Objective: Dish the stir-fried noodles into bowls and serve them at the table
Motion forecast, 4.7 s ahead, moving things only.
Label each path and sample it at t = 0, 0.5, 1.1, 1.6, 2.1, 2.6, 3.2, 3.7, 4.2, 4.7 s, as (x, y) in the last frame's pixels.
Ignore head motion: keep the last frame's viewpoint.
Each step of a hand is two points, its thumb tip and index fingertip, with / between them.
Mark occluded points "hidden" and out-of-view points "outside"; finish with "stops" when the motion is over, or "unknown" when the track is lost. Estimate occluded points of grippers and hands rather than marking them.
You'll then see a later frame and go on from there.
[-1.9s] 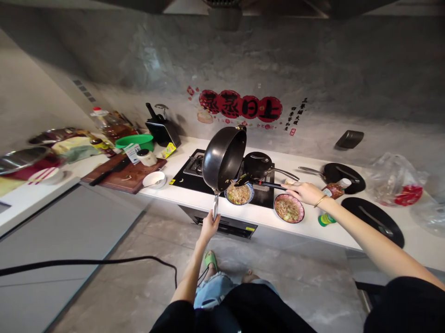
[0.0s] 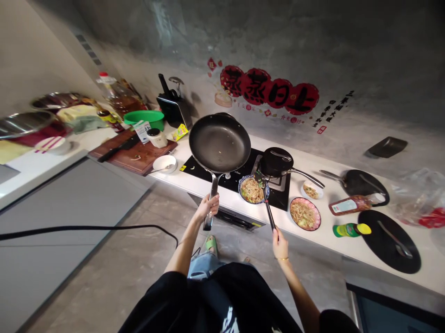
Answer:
black frying pan: (220, 144) (215, 142) (211, 139) stops
black spatula: (267, 203) (260, 203) (259, 200) (264, 203) (262, 203) (268, 205) (263, 195) (208, 168) (229, 182) (258, 204)
metal spoon: (162, 168) (162, 168) (162, 168) (162, 168) (162, 168) (162, 168) (162, 168) (159, 168) (216, 172) (253, 195)
left hand: (220, 195)/(215, 199) (205, 171)/(199, 174) (199, 169)/(206, 173) (265, 212)/(279, 217) (261, 218)/(272, 219) (262, 222)/(267, 225) (217, 197)/(220, 202) (153, 170)/(150, 176) (198, 175)/(197, 185) (242, 198)/(242, 207)
right hand: (275, 231)/(272, 227) (260, 232)/(262, 230) (259, 226)/(258, 230) (265, 233)/(263, 237) (266, 231)/(263, 235) (272, 231)/(266, 242) (257, 226)/(250, 235) (195, 199)/(191, 209) (216, 206)/(211, 216) (248, 226)/(241, 236)

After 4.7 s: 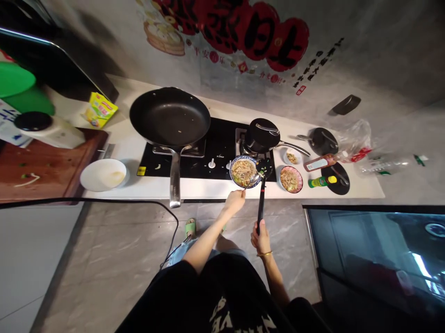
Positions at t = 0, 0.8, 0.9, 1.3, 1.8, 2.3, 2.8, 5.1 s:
black spatula: (262, 191) (262, 191) (261, 191) (260, 192) (260, 193) (263, 190) (259, 179) hidden
metal spoon: (252, 181) (248, 182) (245, 179) (245, 175) (251, 180) (240, 175) (219, 171) hidden
left hand: (244, 190)/(244, 198) (242, 190)/(243, 198) (241, 188)/(242, 196) (241, 184)/(242, 191) (243, 190)/(244, 197) (233, 185)/(230, 188) (210, 193)/(212, 197) unknown
right hand: (262, 219)/(255, 227) (263, 219)/(257, 228) (263, 219)/(257, 228) (262, 220)/(256, 229) (263, 221)/(256, 230) (264, 222)/(264, 223) (262, 216)/(263, 213) unknown

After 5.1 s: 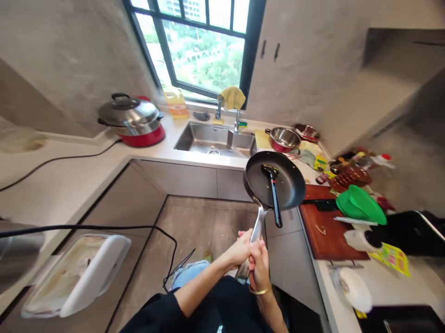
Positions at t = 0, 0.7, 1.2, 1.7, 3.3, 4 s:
black frying pan: (275, 181) (214, 131) (215, 134) (219, 144) (220, 144) (221, 140)
black spatula: (273, 191) (273, 191) (273, 191) (225, 143) (225, 128) (227, 126)
left hand: (269, 244)/(260, 241) (214, 148)/(213, 152) (202, 141)/(199, 145) (195, 149)/(193, 149) (198, 147)/(198, 147) (215, 130)/(217, 129)
right hand: (250, 243)/(247, 233) (204, 149)/(204, 154) (239, 126)/(240, 125) (225, 150)/(231, 151) (236, 145)/(238, 146) (270, 149)/(277, 150)

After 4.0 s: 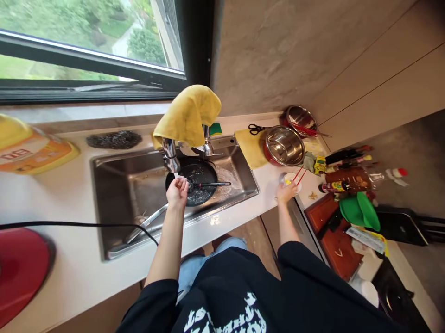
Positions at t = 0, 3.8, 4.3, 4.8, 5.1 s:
red chopsticks: (299, 176) (173, 184) (187, 188) (203, 177) (240, 155)
left hand: (176, 180)/(180, 178) (175, 190)/(176, 192) (181, 202)/(184, 198) (204, 192)/(208, 192) (242, 166)/(244, 165)
right hand: (279, 184)/(286, 182) (165, 170)/(164, 169) (208, 150)/(202, 153) (215, 182)/(215, 178) (275, 149)/(271, 146)

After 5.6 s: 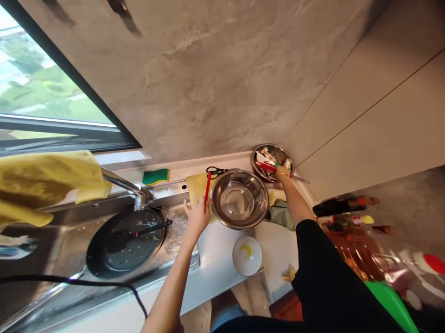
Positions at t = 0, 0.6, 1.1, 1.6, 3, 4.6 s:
red chopsticks: (207, 190) (211, 184) (204, 187) (202, 188) (46, 270) (40, 278)
red chopsticks: (268, 168) (275, 162) (273, 168) (280, 171) (41, 268) (37, 279)
left hand: (207, 203)/(210, 203) (213, 195)/(216, 196) (203, 200)/(206, 201) (199, 201)/(204, 201) (49, 267)/(59, 274) (59, 250)/(61, 241)
right hand: (274, 173)/(276, 171) (283, 170)/(283, 172) (279, 178)/(283, 173) (286, 176)/(292, 178) (80, 237)/(91, 232) (52, 248)/(40, 249)

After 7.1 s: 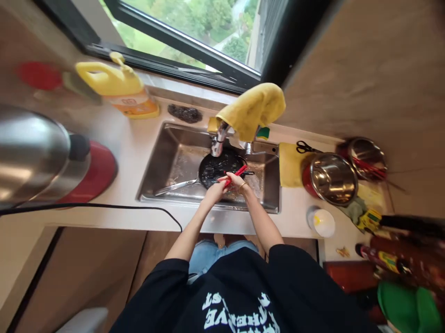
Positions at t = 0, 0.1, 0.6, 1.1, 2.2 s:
red chopsticks: (234, 177) (234, 178) (231, 193) (267, 211) outside
red chopsticks: (234, 177) (234, 178) (231, 193) (268, 212) outside
left hand: (229, 188)/(229, 187) (230, 188)/(230, 187) (227, 195)/(229, 187) (255, 218)/(253, 215) outside

